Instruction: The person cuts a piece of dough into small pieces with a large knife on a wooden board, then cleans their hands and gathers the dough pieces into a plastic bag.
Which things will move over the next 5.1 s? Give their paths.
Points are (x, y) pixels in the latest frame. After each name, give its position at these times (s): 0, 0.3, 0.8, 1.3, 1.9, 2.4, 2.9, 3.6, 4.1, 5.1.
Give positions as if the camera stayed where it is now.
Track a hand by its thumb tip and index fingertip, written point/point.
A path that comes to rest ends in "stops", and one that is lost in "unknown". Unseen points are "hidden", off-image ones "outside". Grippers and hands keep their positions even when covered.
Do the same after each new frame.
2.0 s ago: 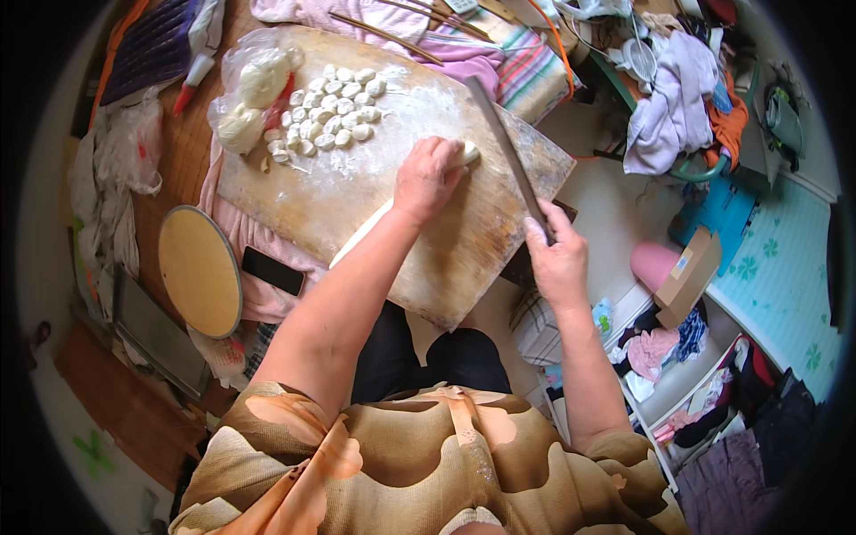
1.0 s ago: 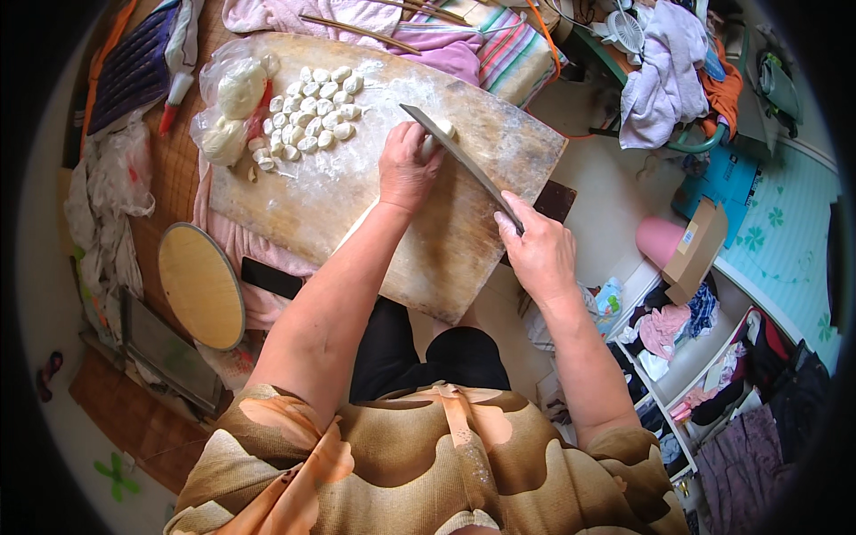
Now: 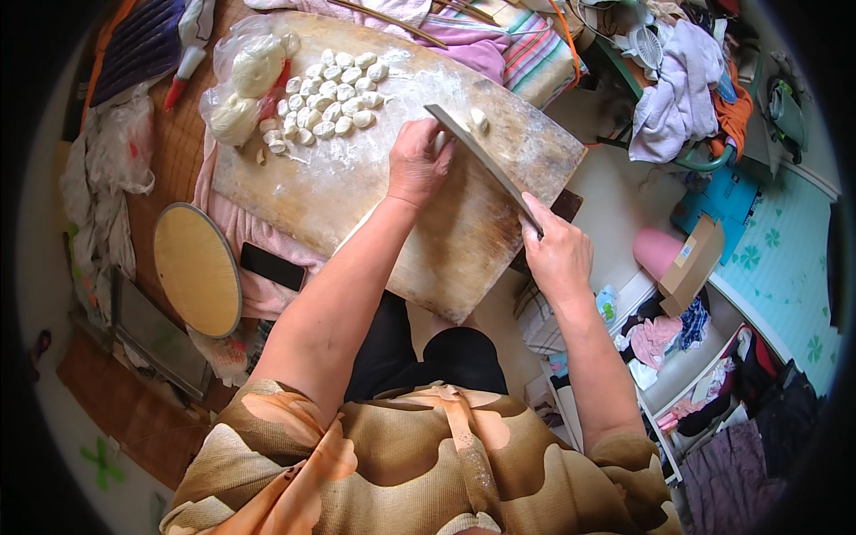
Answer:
large cleaver knife: (484, 158) (481, 165) (467, 147) (474, 174) (483, 169) (477, 183) (483, 167) (470, 183) (466, 192) (466, 200)
long roll of dough: (381, 201) (376, 202) (424, 147) (385, 204) (382, 206) (373, 205) (384, 201) (379, 207) (368, 212) (375, 217)
left hand: (449, 141)/(445, 129) (443, 139)/(439, 127) (437, 137)/(435, 126) (450, 160)/(444, 144) (452, 163)/(446, 148) (436, 151)/(431, 139) (437, 156)/(433, 145) (439, 174)/(435, 155) (426, 164)/(419, 152) (436, 181)/(430, 167)
right hand: (525, 227)/(528, 195) (524, 233)/(528, 199) (522, 207)/(522, 182) (523, 238)/(523, 213) (521, 228)/(523, 209) (521, 244)/(521, 220) (518, 225)/(522, 206) (515, 247)/(519, 224) (510, 256)/(512, 226) (508, 265)/(512, 236)

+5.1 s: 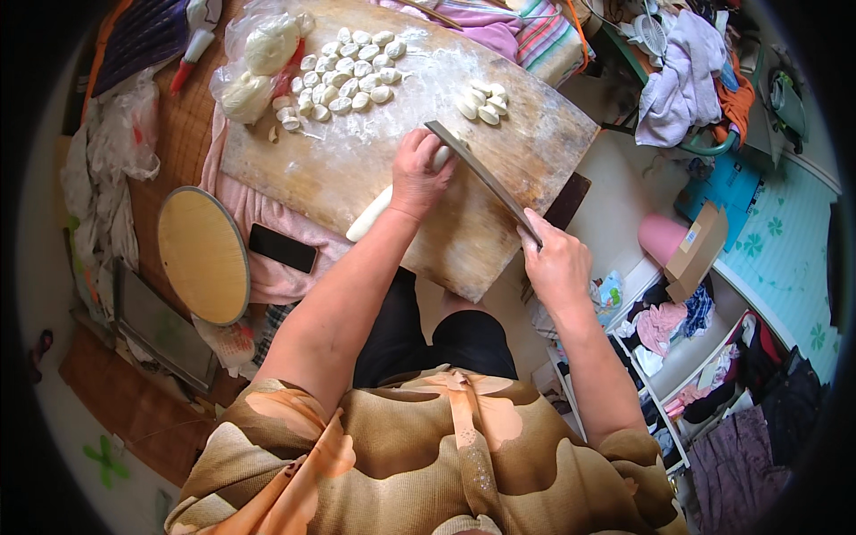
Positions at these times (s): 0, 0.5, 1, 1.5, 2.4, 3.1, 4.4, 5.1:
large cleaver knife: (484, 175) (483, 173) (477, 182) (457, 161) (473, 184) (471, 189) (460, 187) (451, 193)
long roll of dough: (392, 193) (393, 192) (382, 193) (380, 188) (387, 201) (379, 193) (378, 203) (371, 195)
left hand: (453, 157)/(447, 143) (455, 163)/(451, 146) (435, 150)/(429, 136) (426, 148)/(421, 135) (441, 170)/(440, 154) (427, 158)/(420, 144) (434, 174)/(429, 162) (411, 163)/(406, 151)
right hand: (527, 239)/(530, 211) (523, 233)/(526, 214) (523, 246)/(521, 219) (508, 214)/(509, 198) (521, 247)/(525, 224) (512, 255)/(517, 223) (502, 251)/(506, 234) (495, 258)/(501, 232)

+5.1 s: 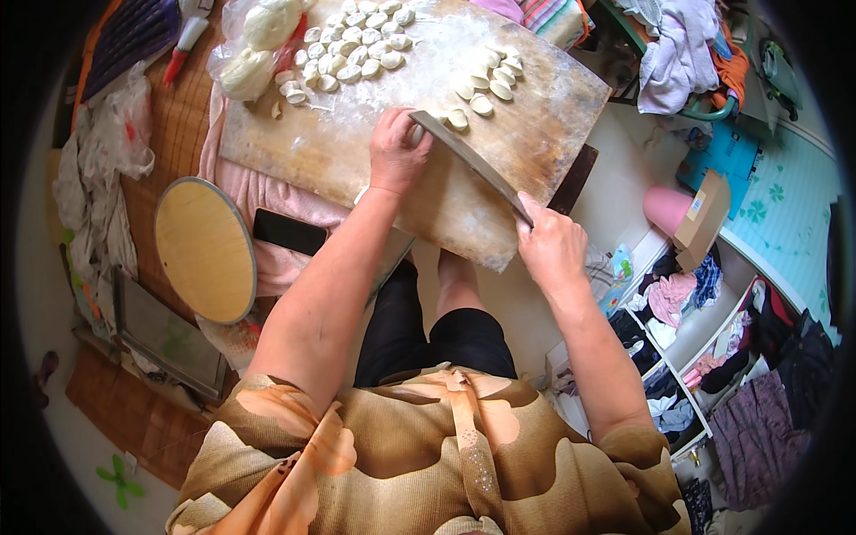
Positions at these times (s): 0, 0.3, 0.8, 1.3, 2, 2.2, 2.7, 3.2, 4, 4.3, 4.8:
large cleaver knife: (472, 159) (464, 145) (468, 164) (469, 160) (465, 168) (463, 160) (463, 177) (466, 174) (458, 179) (461, 155) (450, 187)
long roll of dough: (387, 167) (391, 162) (393, 177) (395, 176) (387, 171) (387, 168) (391, 180) (394, 182) (384, 175) (405, 160) (392, 179)
left hand: (427, 132)/(422, 119) (429, 131)/(424, 117) (438, 146)/(431, 134) (441, 152)/(434, 137) (423, 141)/(416, 130) (421, 139)/(415, 127) (428, 158)/(421, 145) (434, 163)/(428, 147) (414, 152)/(407, 140) (407, 156)/(403, 146) (418, 169)/(412, 155)
right hand: (522, 224)/(526, 197) (515, 207)/(515, 187) (517, 222)/(518, 199) (519, 221)/(519, 205) (517, 227)/(515, 206) (509, 217)/(510, 199) (512, 235)/(512, 211) (514, 234)/(516, 215) (510, 238)/(509, 214) (494, 212)/(498, 203) (502, 247)/(505, 219)

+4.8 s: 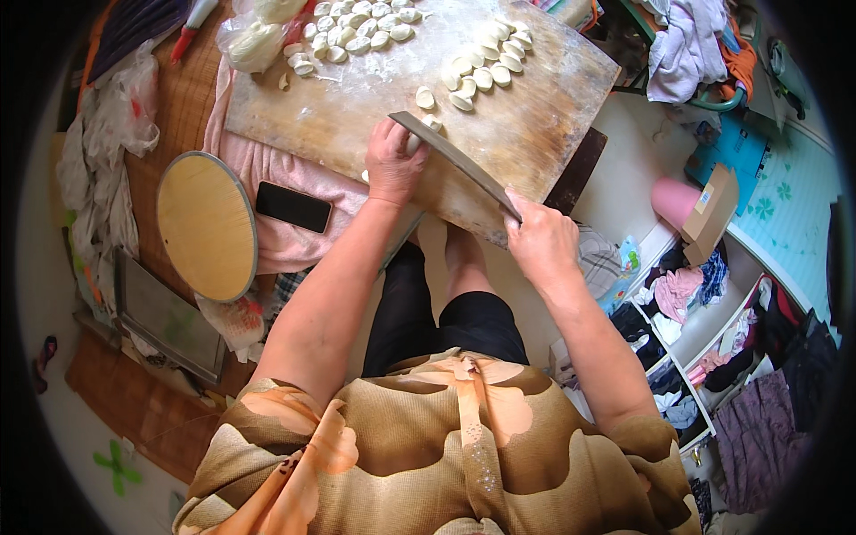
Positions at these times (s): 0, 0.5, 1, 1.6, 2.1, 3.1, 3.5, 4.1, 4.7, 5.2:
large cleaver knife: (456, 158) (465, 153) (453, 159) (452, 130) (452, 164) (440, 162) (455, 138) (450, 169) (434, 172) (430, 162)
long roll of dough: (397, 151) (405, 147) (394, 138) (401, 141) (406, 148) (386, 144) (395, 144) (400, 155) (383, 155) (376, 154)
left hand: (424, 142)/(418, 127) (428, 146)/(420, 129) (409, 134)/(401, 122) (410, 139)/(404, 128) (419, 147)/(410, 133) (397, 138)/(390, 128) (398, 146)/(394, 134) (413, 155)/(405, 142) (395, 150)/(386, 142) (388, 145)/(381, 138)
right hand: (509, 221)/(512, 192) (504, 204)/(508, 184) (506, 219)/(503, 193) (494, 189)/(495, 170) (508, 223)/(505, 200) (495, 220)/(493, 196) (485, 199)/(485, 182) (501, 228)/(503, 204) (487, 228)/(487, 202) (484, 214)/(484, 194)

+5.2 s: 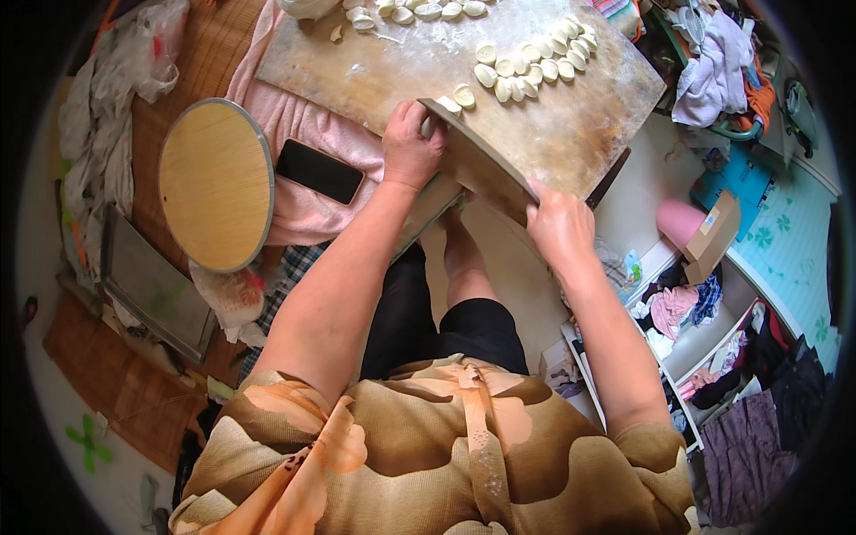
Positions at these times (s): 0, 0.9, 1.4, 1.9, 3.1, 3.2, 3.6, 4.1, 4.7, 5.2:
large cleaver knife: (480, 144) (490, 161) (488, 157) (478, 150) (493, 163) (503, 161) (484, 176) (475, 161) (487, 178) (486, 173)
long roll of dough: (425, 127) (442, 142) (427, 133) (425, 130) (443, 144) (440, 141) (424, 144) (425, 140) (442, 155) (445, 161)
left hand: (439, 120)/(433, 112) (452, 148)/(447, 134) (441, 133)/(432, 120) (438, 125)/(433, 113) (453, 154)/(447, 138) (448, 149)/(440, 133) (437, 145)/(428, 131) (435, 141)/(426, 127) (449, 157)/(445, 148) (453, 166)/(452, 155)
right hand: (529, 205)/(531, 184) (540, 226)/(539, 206) (532, 222)/(534, 194) (525, 210)/(527, 190) (534, 221)/(537, 204) (537, 221)/(540, 204) (533, 237)/(531, 209) (526, 220)/(523, 197) (536, 239)/(536, 213) (540, 237)/(537, 212)

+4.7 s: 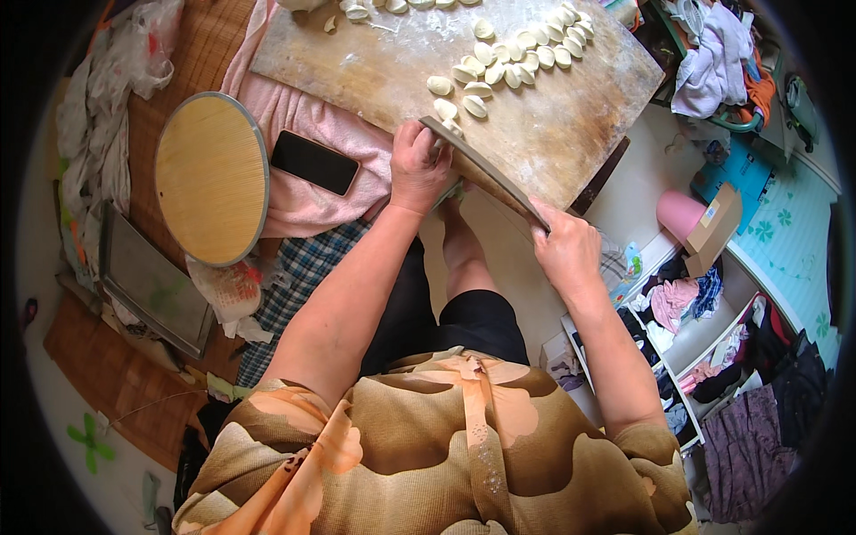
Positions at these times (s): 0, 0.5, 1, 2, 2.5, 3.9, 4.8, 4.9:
large cleaver knife: (484, 166) (483, 161) (494, 161) (482, 164) (477, 156) (484, 174) (517, 166) (531, 161)
long roll of dough: (439, 143) (442, 149) (431, 129) (416, 137) (415, 136) (430, 155) (452, 135) (453, 139)
left hand: (446, 145)/(441, 135) (450, 154)/(449, 143) (431, 134)/(422, 123) (427, 132)/(422, 122) (426, 133)/(421, 122) (441, 150)/(437, 143) (469, 136)/(456, 124) (472, 139)/(459, 126)
right hand: (535, 227)/(535, 201) (539, 226)/(535, 200) (538, 219)/(536, 195) (542, 223)/(537, 192) (537, 211)/(533, 187) (539, 230)/(535, 206) (559, 226)/(560, 203) (566, 224)/(567, 204)

